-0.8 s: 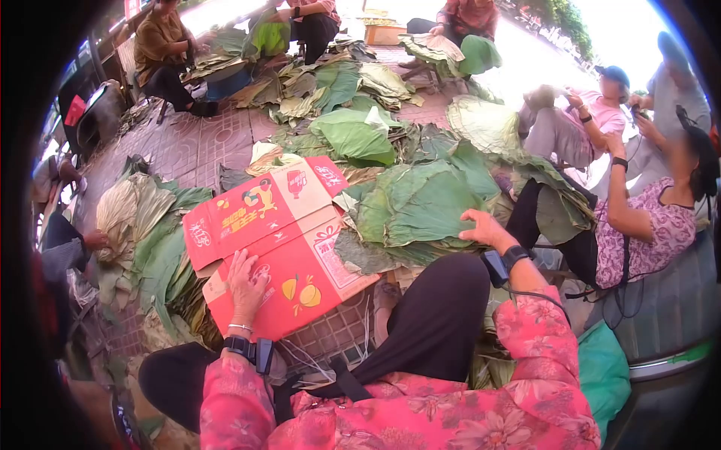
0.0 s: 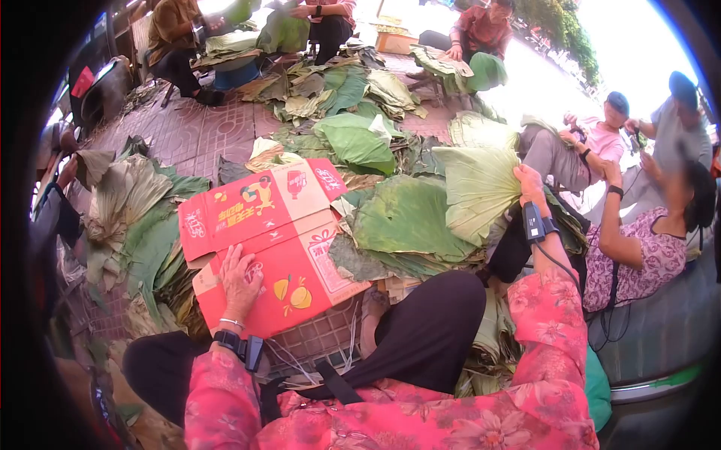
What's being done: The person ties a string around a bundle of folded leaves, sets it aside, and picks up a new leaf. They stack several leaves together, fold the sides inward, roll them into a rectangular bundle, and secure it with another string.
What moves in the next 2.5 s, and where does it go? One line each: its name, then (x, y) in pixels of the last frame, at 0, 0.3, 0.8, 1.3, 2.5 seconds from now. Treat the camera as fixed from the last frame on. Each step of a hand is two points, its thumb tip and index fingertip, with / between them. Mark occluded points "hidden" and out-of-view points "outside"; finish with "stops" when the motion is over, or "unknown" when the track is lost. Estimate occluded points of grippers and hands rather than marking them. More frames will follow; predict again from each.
folded green lotus leaf: (479, 186) (444, 153) (257, 224) (250, 236) (250, 251)
left hand: (257, 275)/(251, 258) (260, 266)/(253, 249) (205, 253)/(227, 237) (166, 248)/(180, 242) (282, 280)/(272, 257)
right hand: (512, 168)/(508, 171) (486, 119)/(480, 117) (292, 267)/(287, 264) (265, 290)/(262, 287) (465, 263)/(457, 246)

